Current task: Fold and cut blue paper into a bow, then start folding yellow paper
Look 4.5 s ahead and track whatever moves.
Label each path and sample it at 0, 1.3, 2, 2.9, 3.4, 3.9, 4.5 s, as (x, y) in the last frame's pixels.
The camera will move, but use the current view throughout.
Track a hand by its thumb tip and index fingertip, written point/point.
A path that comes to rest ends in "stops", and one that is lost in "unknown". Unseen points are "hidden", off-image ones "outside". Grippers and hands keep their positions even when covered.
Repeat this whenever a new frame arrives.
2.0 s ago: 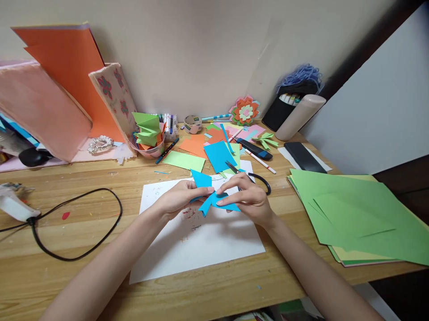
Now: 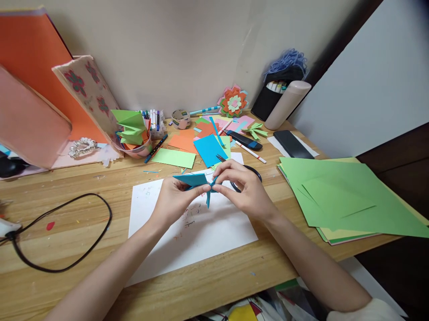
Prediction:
blue paper bow: (203, 184) (202, 182) (204, 183) (198, 183) (199, 184) (198, 180) (204, 195)
left hand: (212, 187)/(209, 184) (210, 182)/(208, 182) (212, 183)/(211, 184) (205, 182)/(196, 191) (205, 181)/(200, 190) (203, 179)/(196, 187) (212, 196)/(207, 182)
right hand: (215, 186)/(216, 189) (215, 182)/(213, 182) (212, 183)/(216, 176) (208, 189)/(214, 192) (215, 179)/(214, 194) (209, 187)/(211, 200) (205, 191)/(206, 185)

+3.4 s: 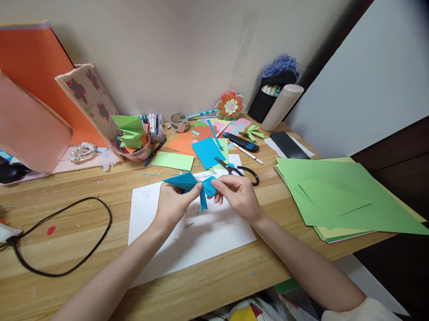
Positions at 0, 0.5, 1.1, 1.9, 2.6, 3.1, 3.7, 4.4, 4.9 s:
blue paper bow: (197, 185) (196, 182) (202, 197) (203, 179) (200, 183) (193, 183) (207, 199) (202, 193) (201, 187)
left hand: (203, 183)/(198, 191) (201, 181)/(195, 188) (210, 198)/(205, 184) (203, 182)/(205, 187) (204, 184)/(205, 188) (199, 185)/(200, 190) (206, 203)/(204, 211) (207, 199)/(207, 206) (205, 190)/(206, 194)
right hand: (212, 181)/(212, 195) (206, 188)/(209, 201) (204, 193)/(204, 187) (208, 177)/(208, 174) (209, 177)/(203, 173) (209, 184)/(195, 175) (228, 216)/(221, 210) (211, 200)/(214, 202) (210, 189)/(212, 193)

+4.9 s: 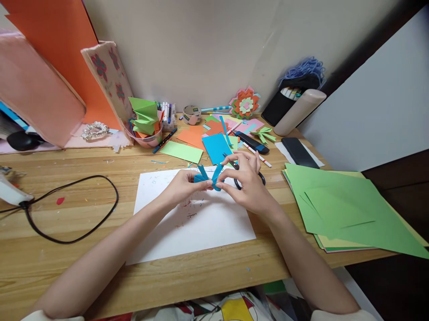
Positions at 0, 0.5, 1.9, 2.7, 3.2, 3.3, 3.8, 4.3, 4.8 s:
left hand: (214, 182)/(213, 187) (214, 186)/(216, 190) (210, 179)/(212, 182) (210, 177)/(209, 179) (210, 178)/(209, 180) (210, 178)/(209, 180) (209, 175)/(207, 179) stops
right hand: (219, 182)/(219, 186) (220, 186)/(221, 191) (215, 181)/(213, 183) (213, 178)/(215, 174) (211, 176)/(215, 182) (211, 177)/(214, 182) (213, 173)/(212, 179) (211, 177)/(215, 188) (213, 177)/(215, 191)

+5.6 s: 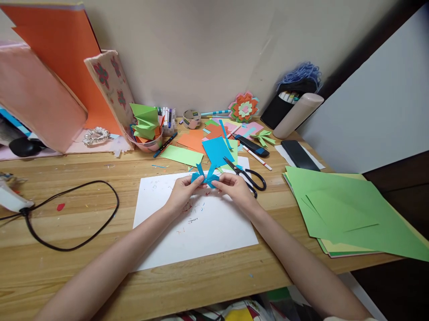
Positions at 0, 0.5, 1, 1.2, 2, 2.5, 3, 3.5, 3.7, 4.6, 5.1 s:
blue paper bow: (206, 178) (206, 177) (207, 181) (209, 181) (207, 179) (211, 181) (212, 186) (225, 188) (222, 192) (213, 175) (224, 173)
left hand: (204, 177)/(207, 181) (206, 180)/(206, 181) (210, 185)/(210, 184) (211, 185)/(210, 187) (210, 183)/(207, 184) (213, 186)/(212, 183) (207, 187)/(213, 185) (204, 189)/(215, 173) (211, 185)/(216, 193) (212, 176)/(212, 175) (209, 176)/(208, 168)
right hand: (212, 182)/(218, 187) (216, 181)/(216, 176) (216, 184)/(215, 186) (217, 183)/(216, 185) (215, 181)/(213, 182) (213, 181)/(212, 182) (219, 184)/(213, 184) (228, 190)/(223, 193) (221, 194)/(220, 198) (220, 180)/(225, 182) (225, 177)/(227, 177)

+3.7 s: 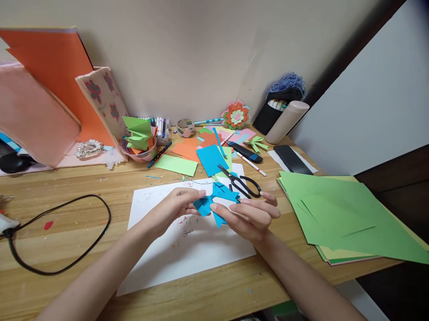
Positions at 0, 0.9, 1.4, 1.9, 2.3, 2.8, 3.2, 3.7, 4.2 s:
blue paper bow: (215, 203) (206, 185) (217, 183) (203, 182) (224, 173) (293, 148) (291, 153) (291, 153) (242, 169)
green paper bow: (256, 143) (256, 143) (256, 143) (256, 143) (256, 143) (256, 143) (263, 146) (277, 141) (231, 165)
left hand: (204, 197)/(209, 204) (204, 187)/(205, 185) (201, 187)/(201, 178) (199, 181)/(202, 190) (219, 167)/(219, 180) (255, 128)/(246, 134) (261, 146)/(254, 142) (277, 136)/(267, 136) (229, 157)/(226, 156)
right hand: (214, 205)/(213, 210) (213, 191)/(218, 192) (218, 187)/(220, 187) (203, 207)/(202, 202) (231, 168)/(227, 171) (298, 146)/(292, 150) (296, 152)/(290, 156) (295, 152)/(289, 155) (244, 167)/(240, 168)

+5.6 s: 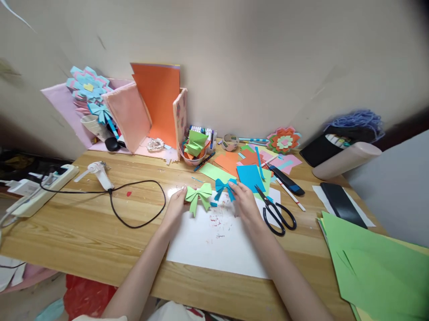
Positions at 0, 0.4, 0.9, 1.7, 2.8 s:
blue paper bow: (225, 188) (216, 185) stops
green paper bow: (198, 196) (150, 214) (85, 243) (132, 195) (136, 221)
white hot glue gun: (100, 174) (100, 174) (106, 178) (183, 168) (130, 169)
left hand: (189, 186)/(196, 190) (143, 205)/(149, 205) (83, 237)/(87, 230) (132, 195)/(128, 191) (137, 222)/(133, 213)
right hand: (228, 182)/(226, 186) (213, 175)/(219, 173) (93, 191)/(99, 185) (174, 182)/(172, 189) (128, 186)/(129, 173)

